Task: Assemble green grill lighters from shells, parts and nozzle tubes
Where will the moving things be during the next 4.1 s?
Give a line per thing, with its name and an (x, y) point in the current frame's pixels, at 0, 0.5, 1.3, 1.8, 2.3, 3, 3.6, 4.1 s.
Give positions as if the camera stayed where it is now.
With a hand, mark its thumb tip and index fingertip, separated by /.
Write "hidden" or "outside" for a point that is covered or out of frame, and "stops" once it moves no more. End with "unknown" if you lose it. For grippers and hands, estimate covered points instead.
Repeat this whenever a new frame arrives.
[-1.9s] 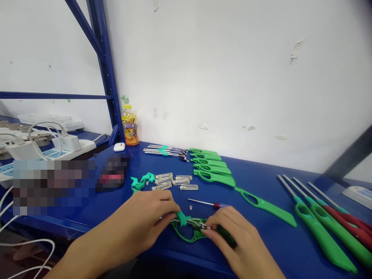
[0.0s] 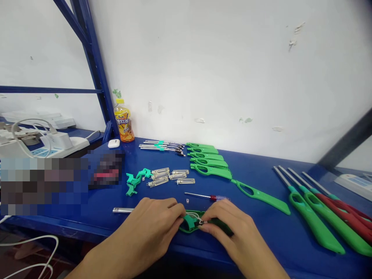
metal nozzle tube with wires: (123, 210) (124, 209) (124, 207) (129, 202) (131, 201) (132, 201) (133, 200) (139, 196)
teal plastic trigger: (189, 222) (190, 222) (188, 220) (190, 219) (192, 218) (192, 216) stops
left hand: (179, 215)/(182, 224) (178, 216)/(181, 226) (175, 213)/(181, 223) (176, 212)/(182, 222) (177, 212)/(183, 220) (169, 205)/(187, 210) (174, 203)/(190, 210) (185, 215)/(191, 218)

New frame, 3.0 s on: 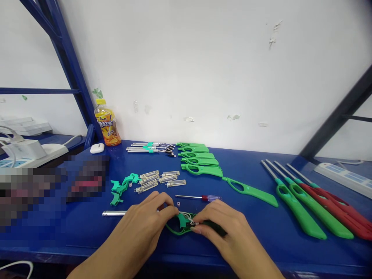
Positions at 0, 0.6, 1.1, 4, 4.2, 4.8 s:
metal nozzle tube with wires: (116, 213) (117, 212) (124, 207) (160, 209) (155, 210) (157, 216)
left hand: (159, 212)/(178, 215) (164, 210)/(181, 215) (175, 221)/(182, 223) unknown

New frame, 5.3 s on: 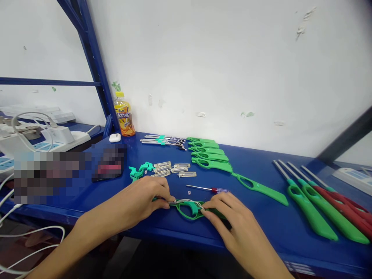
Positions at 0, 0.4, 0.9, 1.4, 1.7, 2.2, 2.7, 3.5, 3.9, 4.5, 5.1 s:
metal nozzle tube with wires: (172, 202) (172, 202) (133, 197) stops
small white valve clip: (189, 192) (189, 192) (189, 192) (190, 192) hidden hidden hidden (176, 180) (177, 184) (179, 188) (195, 172)
clear fuel tank: (188, 174) (188, 174) (188, 174) (187, 173) (197, 179) (197, 175) (187, 187) (189, 185) (188, 185) (187, 188) (203, 175)
left hand: (168, 204)/(174, 209) (168, 203)/(172, 209) (164, 178)/(170, 183) (166, 191)/(192, 192) (163, 188)/(179, 192) (166, 185)/(166, 194) (163, 180)/(164, 187) (174, 177)/(179, 183) (176, 181)/(178, 185) (179, 186)/(160, 197) (178, 193)/(183, 192)
right hand: (206, 210)/(201, 213) (206, 211)/(201, 214) (199, 182)/(189, 179) (208, 183)/(189, 172) (200, 179)/(200, 178) (200, 176)/(199, 179) (186, 191)/(185, 187) (187, 187)/(184, 186) (186, 187)/(183, 187) (191, 185)/(180, 195) (201, 180)/(194, 173)

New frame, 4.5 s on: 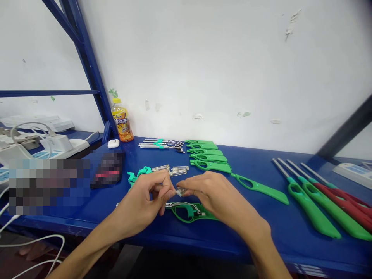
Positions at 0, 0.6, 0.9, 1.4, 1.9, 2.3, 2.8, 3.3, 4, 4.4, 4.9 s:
small white valve clip: (177, 191) (193, 175) (192, 181) (190, 180) (192, 181) (191, 185) (192, 188) (191, 192) (190, 191) (195, 188) (195, 191)
clear fuel tank: (184, 191) (200, 178) (202, 185) (202, 184) (204, 185) (204, 188) (205, 190) (204, 194) (204, 194) (208, 190) (210, 190)
left hand: (177, 189)/(158, 202) (177, 197)/(182, 196) (177, 201)/(182, 206) (176, 200)/(181, 207) (175, 197)/(178, 202) (178, 196)/(186, 195) (184, 192)/(189, 194) (184, 191)/(187, 196) (185, 192)/(188, 196) (183, 191)/(192, 191) (186, 192)/(195, 193)
right hand: (190, 189)/(179, 198) (199, 182)/(192, 175) (200, 187)/(193, 182) (200, 186)/(192, 181) (201, 186)/(193, 182) (201, 189)/(191, 188) (199, 191)/(192, 192) (194, 196)/(189, 196) (195, 196)/(189, 196) (200, 191)/(195, 191) (200, 191)/(196, 192)

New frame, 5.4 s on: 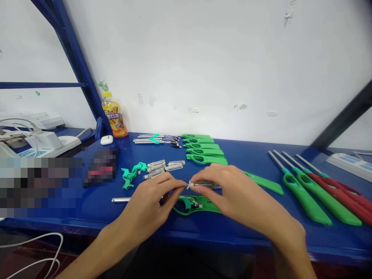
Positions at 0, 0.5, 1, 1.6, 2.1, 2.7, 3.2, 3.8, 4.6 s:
small white valve clip: (189, 186) (189, 188) (189, 188) (188, 189) (188, 188) (188, 190) (188, 191) (191, 191) (193, 195)
clear fuel tank: (204, 185) (203, 187) (203, 187) (203, 188) (203, 187) (203, 189) (203, 190) (207, 190) (209, 193)
left hand: (180, 187)/(190, 187) (181, 187)/(189, 191) (181, 189)/(189, 192) (181, 190)/(189, 194) (179, 188)/(184, 190) (178, 190)/(185, 195) (179, 191)/(186, 197) (181, 191)/(187, 194) (183, 194)/(189, 201)
right hand: (192, 187)/(189, 188) (193, 190)/(188, 190) (192, 191)/(188, 193) (193, 191)/(190, 194) (193, 193)/(190, 191) (192, 195)/(189, 195) (193, 196)/(191, 196) (195, 196)/(192, 193) (197, 198)/(192, 198)

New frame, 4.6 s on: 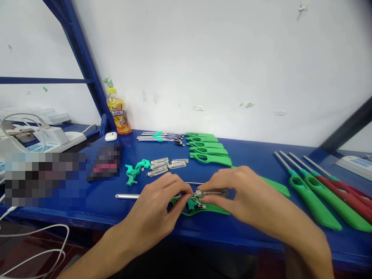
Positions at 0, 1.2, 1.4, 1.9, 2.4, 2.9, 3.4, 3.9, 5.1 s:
metal nozzle tube with wires: (128, 196) (128, 196) (128, 196) (170, 201) (173, 201) (172, 199) (127, 199) stops
small white valve clip: (196, 194) (201, 193) (201, 192) (204, 204) (203, 206) (203, 204) (203, 197) (205, 196) (205, 201)
clear fuel tank: (213, 192) (217, 190) (216, 193) (218, 204) (216, 206) (215, 206) (218, 198) (214, 195) (212, 199)
left hand: (186, 192)/(193, 199) (185, 191)/(191, 194) (172, 193)/(178, 194) (166, 199)/(168, 205) (164, 199)/(165, 208) (163, 198)/(167, 206) (178, 202)/(186, 207) (177, 197)/(188, 199) (169, 200)/(184, 206)
right hand: (201, 197)/(196, 196) (205, 196)/(201, 195) (206, 195)/(201, 195) (212, 211)/(209, 207) (215, 218)/(211, 209) (215, 218)/(210, 208) (212, 204)/(208, 201) (209, 196)/(206, 198) (213, 199)/(206, 206)

